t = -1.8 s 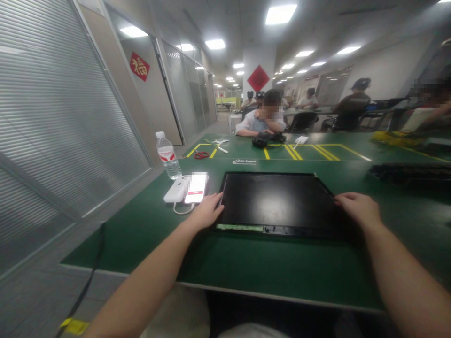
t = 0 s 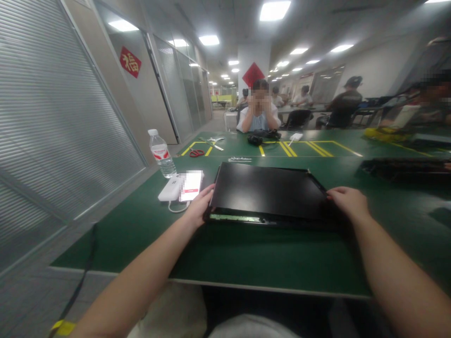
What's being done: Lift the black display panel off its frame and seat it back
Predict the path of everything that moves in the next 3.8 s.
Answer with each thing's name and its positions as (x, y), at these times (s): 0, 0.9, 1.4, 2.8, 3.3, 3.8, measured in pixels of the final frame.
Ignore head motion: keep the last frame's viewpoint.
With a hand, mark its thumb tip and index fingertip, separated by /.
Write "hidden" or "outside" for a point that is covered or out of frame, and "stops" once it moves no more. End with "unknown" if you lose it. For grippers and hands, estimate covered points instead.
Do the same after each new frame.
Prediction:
black display panel: (269, 190) (269, 194) (269, 194) (281, 177) (336, 173) (354, 178)
left hand: (217, 189)/(217, 184) (223, 198)/(219, 193) (221, 198)/(218, 193) (212, 183)/(211, 180) (226, 208)/(224, 191) (226, 211)/(225, 199)
right hand: (328, 194)/(327, 195) (328, 193)/(327, 195) (328, 193)/(326, 195) (348, 179)/(350, 174) (371, 180)/(378, 181) (378, 188)/(402, 189)

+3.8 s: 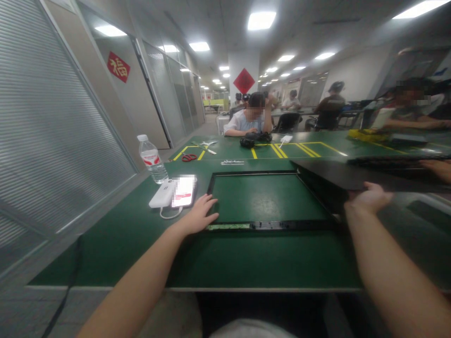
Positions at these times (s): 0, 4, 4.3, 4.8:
black display panel: (340, 177) (257, 187) (260, 188) (261, 190)
left hand: (220, 215)/(219, 203) (200, 191)/(195, 177) (205, 194)/(200, 178) (209, 197)/(203, 179)
right hand: (361, 185)/(382, 185) (315, 188)/(317, 187) (319, 191)/(319, 190) (320, 191)/(319, 191)

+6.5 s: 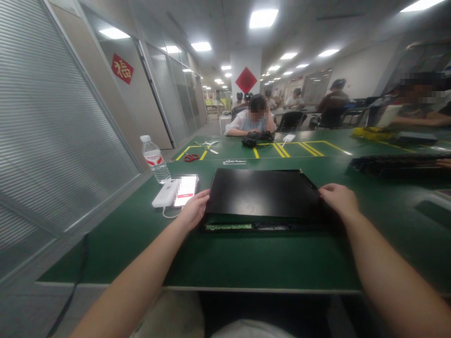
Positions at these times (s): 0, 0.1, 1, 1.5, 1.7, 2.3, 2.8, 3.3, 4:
left hand: (212, 198)/(214, 188) (212, 198)/(214, 188) (213, 198)/(213, 188) (214, 200)/(212, 191) (215, 202)/(212, 190) (215, 200)/(213, 189) (216, 206)/(212, 195) (216, 209)/(214, 200) (215, 210)/(215, 200)

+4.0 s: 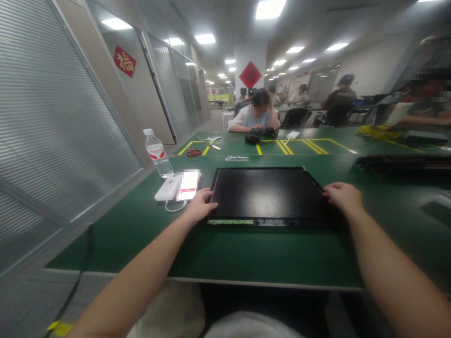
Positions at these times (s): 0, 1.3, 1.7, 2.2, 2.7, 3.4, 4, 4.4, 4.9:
left hand: (216, 205)/(217, 195) (223, 216)/(223, 198) (223, 218)/(224, 203) (222, 216)/(225, 203) (221, 216)/(226, 207) (218, 202)/(216, 194) (210, 199)/(215, 195) (208, 200)/(216, 200) (208, 202)/(216, 200)

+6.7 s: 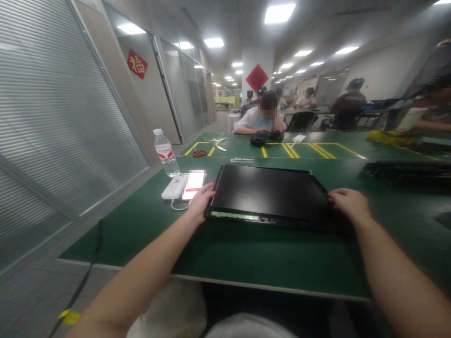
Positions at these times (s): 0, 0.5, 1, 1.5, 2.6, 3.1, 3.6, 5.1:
left hand: (216, 194)/(214, 183) (219, 194)/(216, 183) (221, 194)/(217, 184) (223, 192)/(222, 185) (220, 199)/(222, 186) (222, 199)/(224, 186) (221, 188)/(222, 183) (223, 193)/(226, 180)

